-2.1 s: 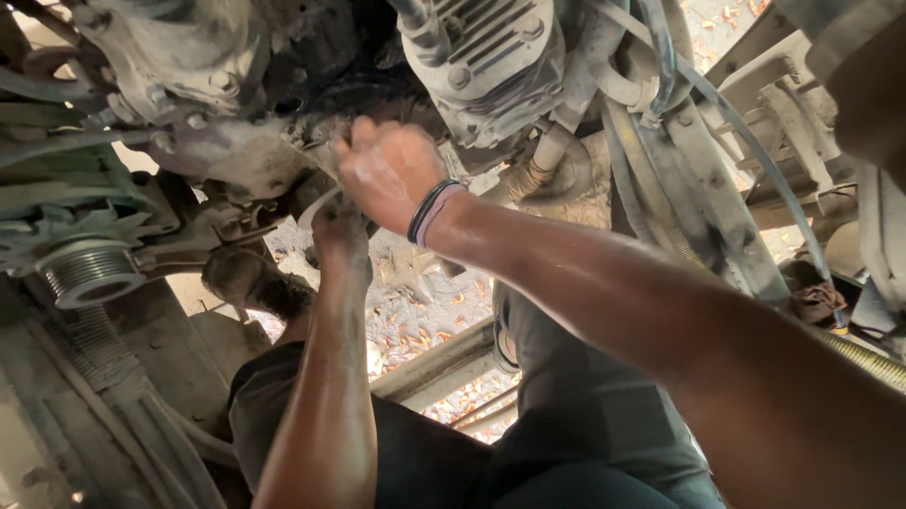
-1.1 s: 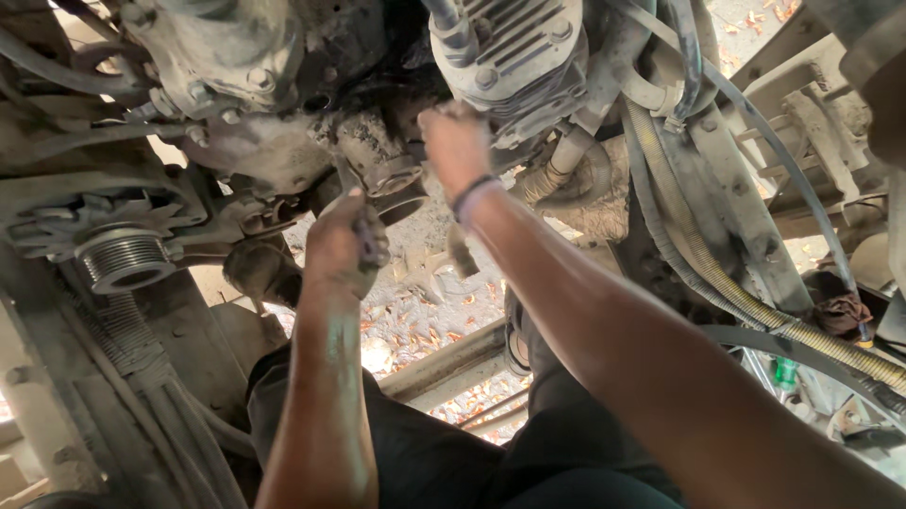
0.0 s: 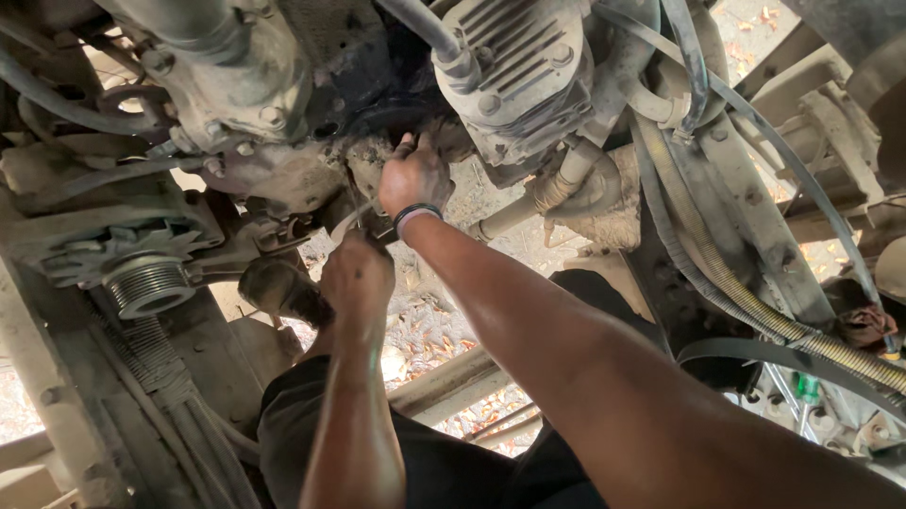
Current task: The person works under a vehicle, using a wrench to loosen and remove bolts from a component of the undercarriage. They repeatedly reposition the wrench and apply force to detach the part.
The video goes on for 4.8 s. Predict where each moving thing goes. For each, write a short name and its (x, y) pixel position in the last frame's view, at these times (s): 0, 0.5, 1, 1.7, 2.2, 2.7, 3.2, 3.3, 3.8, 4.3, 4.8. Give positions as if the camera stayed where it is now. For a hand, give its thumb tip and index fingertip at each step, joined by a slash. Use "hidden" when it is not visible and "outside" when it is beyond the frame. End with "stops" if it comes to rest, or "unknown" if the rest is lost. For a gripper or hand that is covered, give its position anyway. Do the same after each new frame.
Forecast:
flat metal hand tool with purple handle: (355, 215) (371, 209) (387, 229) (384, 228) (357, 196) (350, 200) (344, 203) (335, 223) (366, 236) (358, 214) (366, 194)
left hand: (366, 251)/(364, 252) (381, 241)/(375, 224) (400, 245)/(400, 236) (398, 232)/(398, 228) (370, 210)/(362, 223) (391, 218)/(386, 224) (347, 230)/(348, 233) (361, 240)/(354, 241) (361, 202)/(375, 232) (345, 188)/(369, 219) (374, 196)/(374, 231)
right hand: (406, 136)/(421, 132) (408, 137)/(420, 134) (411, 136)/(411, 145) stops

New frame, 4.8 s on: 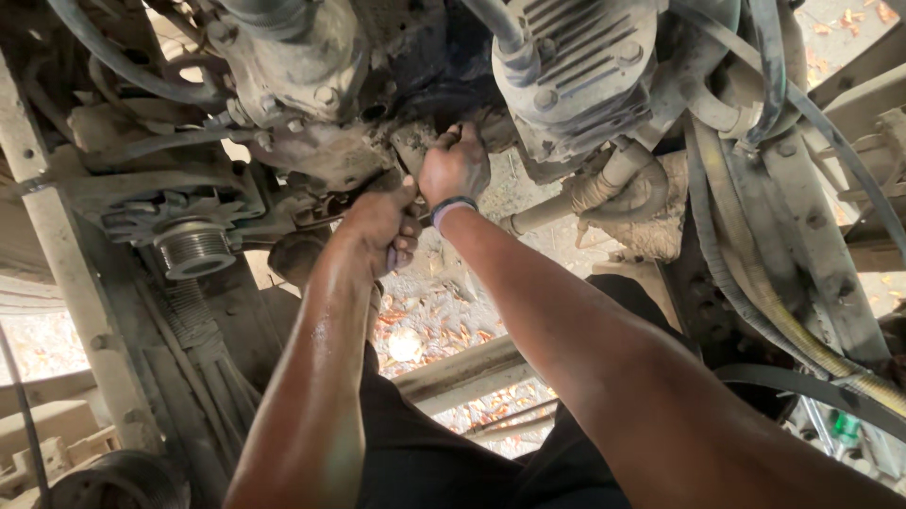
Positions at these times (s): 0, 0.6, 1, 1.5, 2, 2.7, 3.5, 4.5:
flat metal hand tool with purple handle: (405, 177) (399, 212) (415, 203) (410, 160) (407, 155) (398, 137) (405, 158) (376, 113)
left hand: (413, 180)/(409, 215) (394, 168)/(412, 191) (406, 173)/(438, 198) (414, 186)/(422, 205) (428, 190)/(431, 195) (431, 191)/(434, 191) (427, 194)/(440, 202) (446, 227)/(446, 210)
right hand: (451, 125)/(449, 130) (437, 147)/(463, 124) (408, 262)/(407, 217) (402, 158)/(398, 143) (403, 141)/(408, 142) (391, 131)/(394, 128) (399, 166)/(407, 162) (381, 124)/(405, 127)

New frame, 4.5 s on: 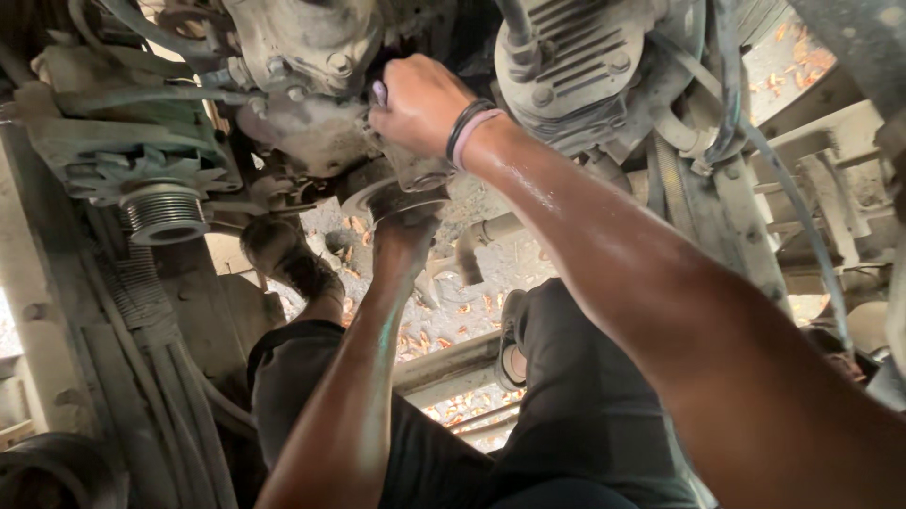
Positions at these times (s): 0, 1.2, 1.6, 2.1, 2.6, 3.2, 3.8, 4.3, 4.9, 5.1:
flat metal hand tool with purple handle: (378, 96) (398, 175) (406, 217) (379, 180) (379, 178) (384, 196) (386, 190) (395, 195) (398, 180) (399, 181)
left hand: (435, 218)/(436, 202) (385, 200)/(396, 192) (393, 198)/(409, 205) (387, 187)/(401, 190) (380, 185)/(383, 198) (387, 215)/(389, 232) (390, 209)/(385, 219) (403, 237)/(389, 179) (394, 218)/(392, 170) (399, 220)/(394, 172)
right hand: (382, 108)/(406, 114) (402, 190)/(407, 179) (417, 246)/(411, 212) (420, 141)/(457, 122) (414, 150)/(450, 131) stops

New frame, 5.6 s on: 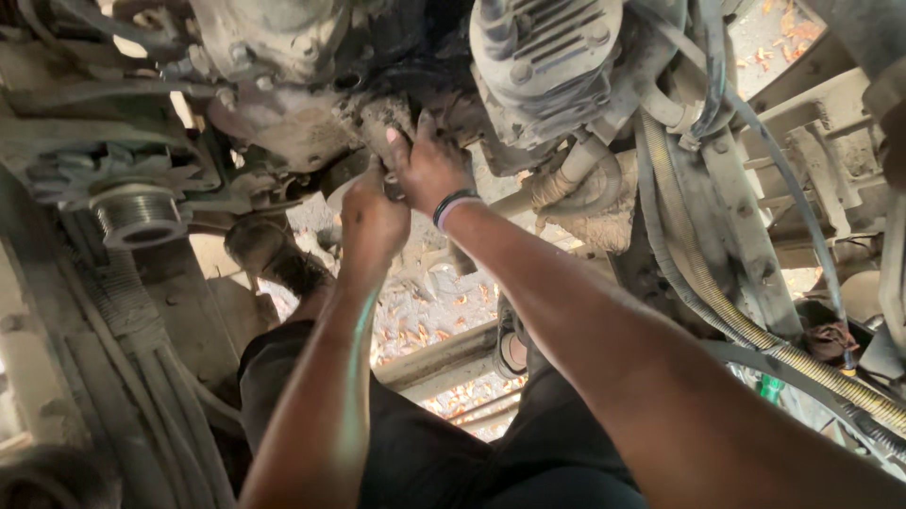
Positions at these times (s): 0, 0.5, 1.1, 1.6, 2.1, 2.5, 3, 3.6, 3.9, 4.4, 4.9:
flat metal hand tool with purple handle: (382, 170) (371, 160) (376, 177) (381, 147) (371, 166) (364, 159) (357, 185) (364, 222) (402, 189) (442, 140) (463, 154)
left hand: (392, 189)/(381, 157) (378, 196)/(358, 149) (370, 204)/(370, 147) (384, 176)/(370, 137) (378, 211)/(371, 183) (371, 205)/(360, 145) (358, 210)/(351, 162) (372, 208)/(373, 212) (412, 197)/(425, 211) (395, 149)/(403, 158) (386, 148)/(406, 157)
right hand: (392, 132)/(428, 109) (390, 132)/(426, 109) (390, 127)/(427, 108) (391, 137)/(423, 114) (407, 129)/(430, 111) (405, 125)/(430, 110) (402, 128)/(427, 113) (413, 150)/(439, 123) (428, 249)/(424, 222) (461, 170)/(458, 164) (474, 171)/(472, 165)

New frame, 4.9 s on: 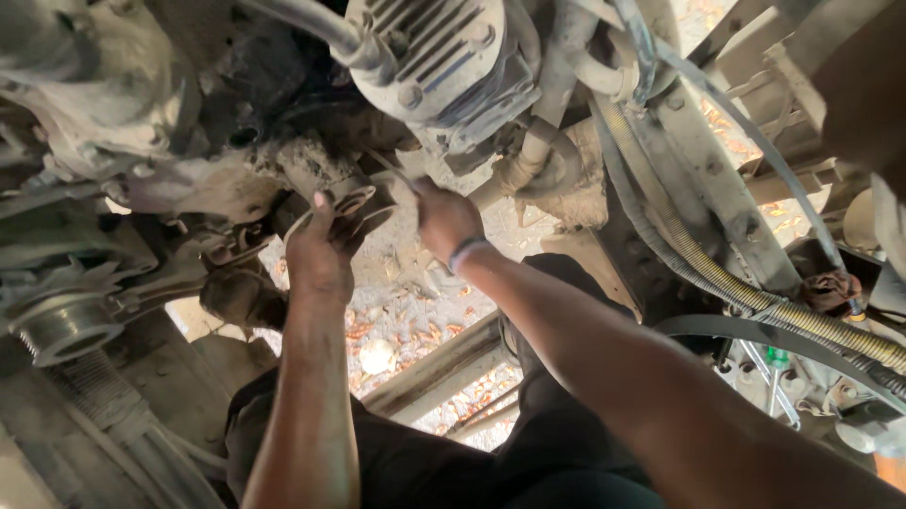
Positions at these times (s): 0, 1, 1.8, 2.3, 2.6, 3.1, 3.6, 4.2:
flat metal hand tool with purple handle: (403, 177) (376, 161) (378, 149) (386, 159) (377, 152) (387, 156) (394, 207) (380, 166)
left hand: (317, 194)/(345, 194) (326, 188)/(337, 191) (327, 196)/(339, 196) (332, 192)/(332, 196) (329, 194)/(334, 192) (330, 189)/(334, 186) (329, 192)/(327, 187) (329, 193)/(329, 193)
right hand: (419, 191)/(416, 184) (389, 182)/(374, 172) (383, 169)/(380, 156) (392, 184)/(382, 179) (392, 178)/(388, 175) (395, 187)/(391, 188) (390, 211)/(392, 217) (394, 202)/(389, 207)

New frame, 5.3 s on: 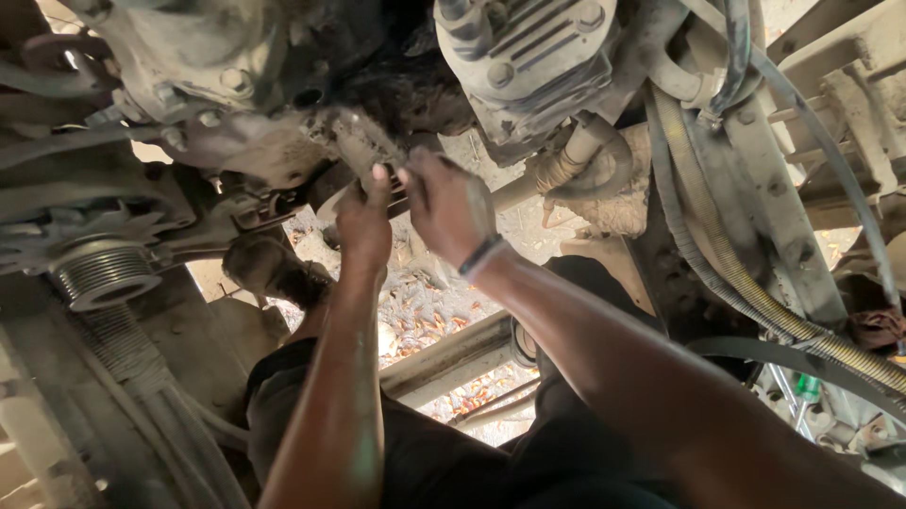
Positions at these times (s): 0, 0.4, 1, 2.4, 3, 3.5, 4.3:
flat metal hand tool with purple handle: (405, 163) (424, 161) (445, 159) (437, 152) hidden hidden hidden
left hand: (378, 166)/(376, 169) (375, 166)/(368, 169) (377, 171)/(375, 171) (374, 165)/(370, 168) (388, 165)/(339, 155) (380, 169)/(342, 151) (387, 173)/(309, 161)
right hand: (406, 160)/(413, 163) (413, 165)/(419, 163) (458, 171)/(458, 171) (448, 168)/(448, 167) (435, 211)/(437, 211) (394, 230)/(394, 218) (352, 227)/(357, 230)

